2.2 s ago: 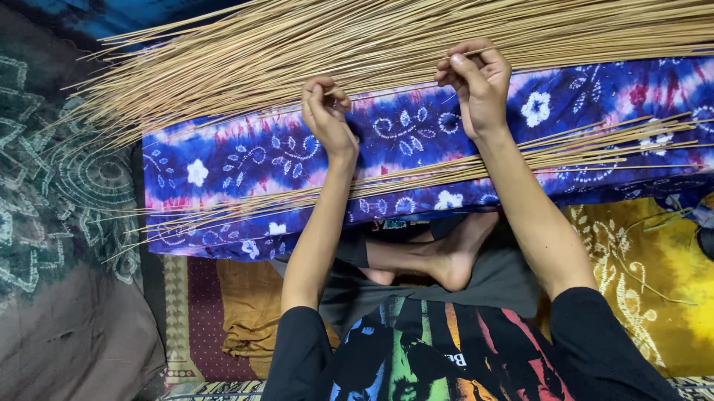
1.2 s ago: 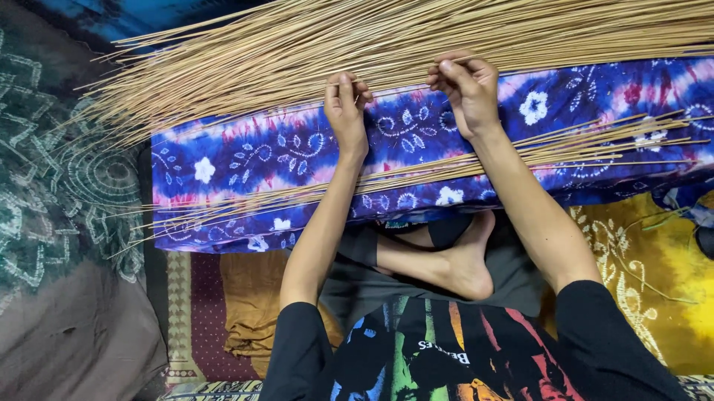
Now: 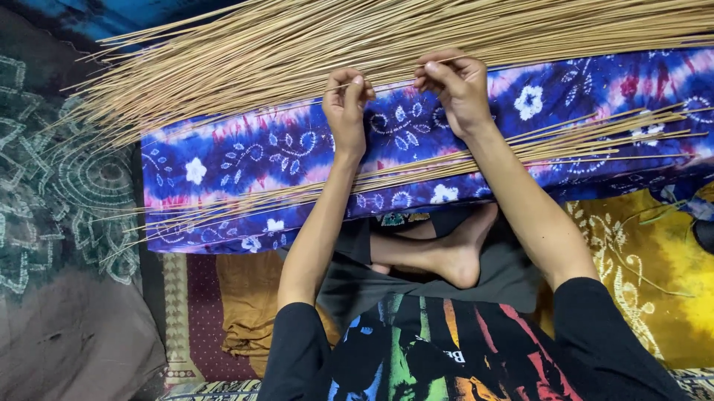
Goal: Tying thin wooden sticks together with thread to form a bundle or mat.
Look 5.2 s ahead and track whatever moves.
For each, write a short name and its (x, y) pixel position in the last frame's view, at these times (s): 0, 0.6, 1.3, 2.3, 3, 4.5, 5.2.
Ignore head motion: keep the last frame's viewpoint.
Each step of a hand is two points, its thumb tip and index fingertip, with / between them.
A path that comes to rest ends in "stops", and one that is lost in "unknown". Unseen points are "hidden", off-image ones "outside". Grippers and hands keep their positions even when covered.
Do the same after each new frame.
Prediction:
thin wooden stick: (284, 102) (281, 105) (278, 106) (277, 106) (274, 105) (266, 105) (261, 107)
left hand: (355, 82)/(355, 77) (369, 86)/(366, 80) (345, 86)/(344, 82) (364, 86)/(360, 79) (367, 84)/(364, 79) (375, 88)/(371, 81) (361, 84)/(358, 80)
right hand: (438, 62)/(434, 55) (427, 72)/(424, 62) (443, 61)/(442, 54) (431, 68)/(430, 58) (430, 66)/(430, 59) (420, 80)/(418, 68) (441, 61)/(437, 60)

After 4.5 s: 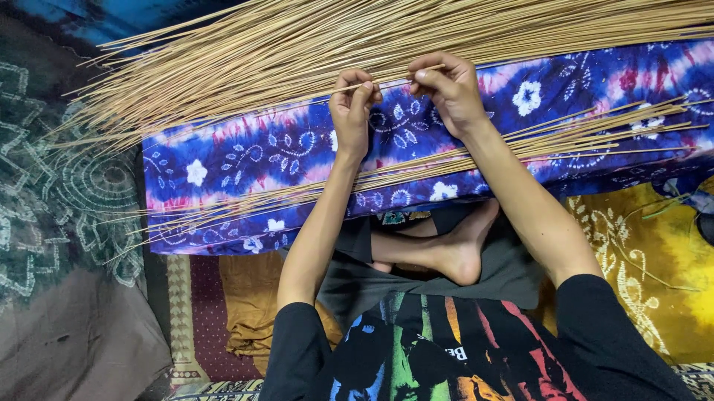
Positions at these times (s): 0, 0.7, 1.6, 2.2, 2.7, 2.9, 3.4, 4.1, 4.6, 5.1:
thin wooden stick: (262, 106) (258, 109) (247, 113) (240, 122) (237, 123) (231, 108) (230, 119) (236, 118) (241, 115) (282, 97)
left hand: (371, 86)/(367, 79) (357, 83)/(354, 78) (361, 86)/(359, 80) (366, 87)/(363, 82) (369, 88)/(368, 84) (369, 88)/(366, 84) (357, 88)/(357, 83) (364, 91)/(365, 84) (359, 83)/(362, 79) (341, 75)/(344, 67)
right hand: (416, 77)/(414, 65) (437, 57)/(432, 56) (419, 72)/(426, 60) (436, 64)/(432, 61) (437, 74)/(435, 75) (432, 79)/(435, 82) (430, 72)/(425, 75) (442, 67)/(439, 75) (440, 58)/(436, 62) (505, 33)/(509, 25)

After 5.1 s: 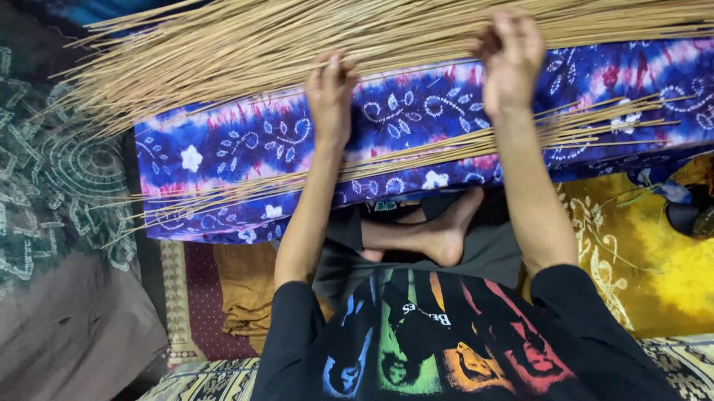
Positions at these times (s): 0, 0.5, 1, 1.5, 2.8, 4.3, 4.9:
thin wooden stick: (279, 84) (442, 152) hidden hidden hidden hidden hidden
small bundle of thin wooden sticks: (411, 158) (411, 158) (411, 158) (410, 201) (389, 184) (404, 170) (404, 170)
left hand: (338, 61)/(341, 53) (243, 178)/(245, 174) (290, 191)/(284, 189) (340, 210)/(341, 197) (292, 206)/(285, 192) (341, 135)/(337, 123) (375, 100)/(373, 96)
right hand: (501, 20)/(505, 12) (627, 117)/(627, 119) (557, 136)/(574, 132) (513, 189)/(507, 174) (534, 158)/(533, 156) (439, 105)/(434, 98) (432, 97)/(433, 89)

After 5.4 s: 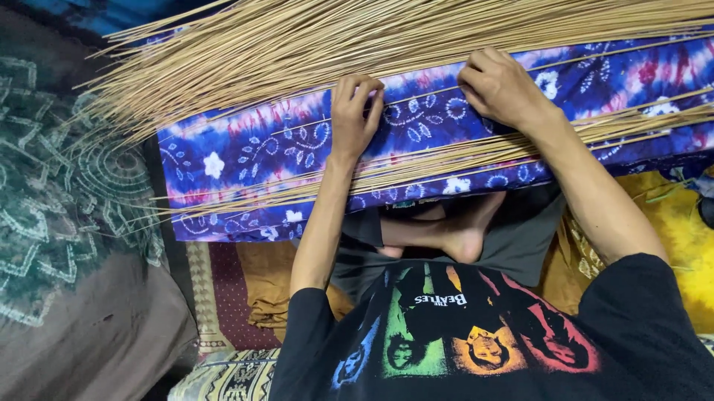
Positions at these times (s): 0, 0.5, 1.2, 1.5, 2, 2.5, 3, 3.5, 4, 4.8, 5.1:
thin wooden stick: (424, 95) (401, 80) (355, 82) (349, 87) (317, 98) (302, 133) (281, 151) (274, 155) (274, 153) (275, 150) (276, 144)
left hand: (382, 92)/(382, 86) (386, 102)/(387, 97) (240, 106)/(258, 101) (241, 108)/(258, 103) (301, 93)/(313, 91) (376, 112)/(381, 110) (388, 126)/(389, 120) (383, 124)/(385, 120) stops
right hand: (467, 83)/(465, 78) (438, 69)/(439, 67) (499, 37)/(508, 37) (541, 38)/(552, 35) (482, 52)/(483, 48) (440, 105)/(432, 100) (435, 117)/(425, 114) (438, 111)/(432, 116) (438, 109)/(434, 118) (439, 109)/(442, 107) (446, 112)/(446, 119)

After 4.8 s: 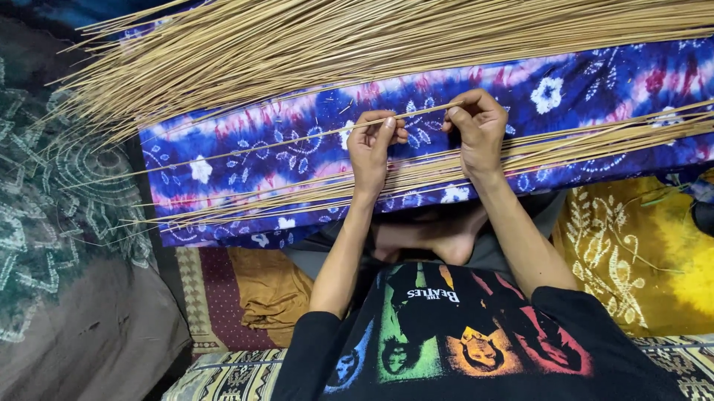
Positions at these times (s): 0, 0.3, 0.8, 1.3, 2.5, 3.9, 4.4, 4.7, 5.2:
thin wooden stick: (273, 145) (275, 139) (258, 143) (261, 136) (265, 143) (259, 150) (269, 133) (271, 131) (284, 126)
left hand: (391, 118)/(393, 115) (390, 118)/(392, 116) (388, 115)/(391, 116) (393, 118)/(396, 112) (388, 114)/(393, 109) (396, 116)/(401, 106) (382, 110)/(387, 101) (377, 109)/(382, 101) (389, 111)/(394, 103)
right hand: (448, 107)/(451, 104) (455, 110)/(455, 118) (445, 106)/(439, 102) (451, 107)/(445, 105) (450, 106)/(449, 93) (448, 104)/(443, 101) (467, 93)/(459, 89) (469, 92)/(460, 95) (461, 98)/(448, 95)

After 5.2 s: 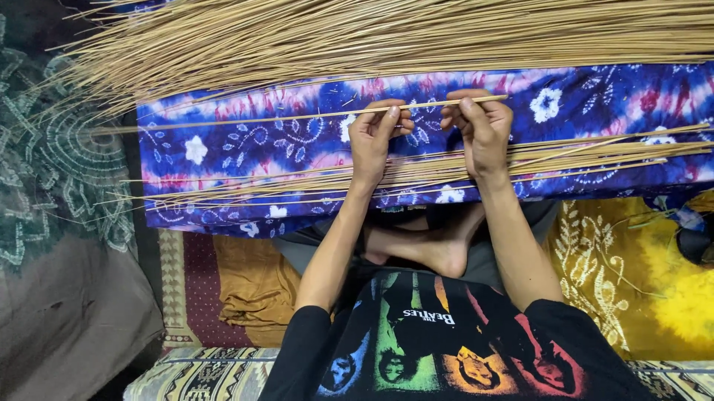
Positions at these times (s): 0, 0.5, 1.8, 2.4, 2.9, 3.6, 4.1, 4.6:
thin wooden stick: (292, 117) (290, 117) (290, 124) (279, 122) (286, 124) (284, 121) (285, 120) (274, 123)
left hand: (395, 108)/(401, 102) (388, 107)/(394, 100) (390, 107)/(395, 100) (377, 105)/(382, 100) (381, 105)/(383, 100) (379, 105)/(381, 101) (367, 106)/(370, 100) (397, 107)/(400, 100)
right hand: (464, 100)/(452, 97) (471, 95)/(463, 92) (473, 96)/(467, 89) (488, 93)/(479, 85) (488, 91)/(478, 85) (540, 86)/(479, 88) (493, 88)/(470, 87) (469, 94)/(454, 94)

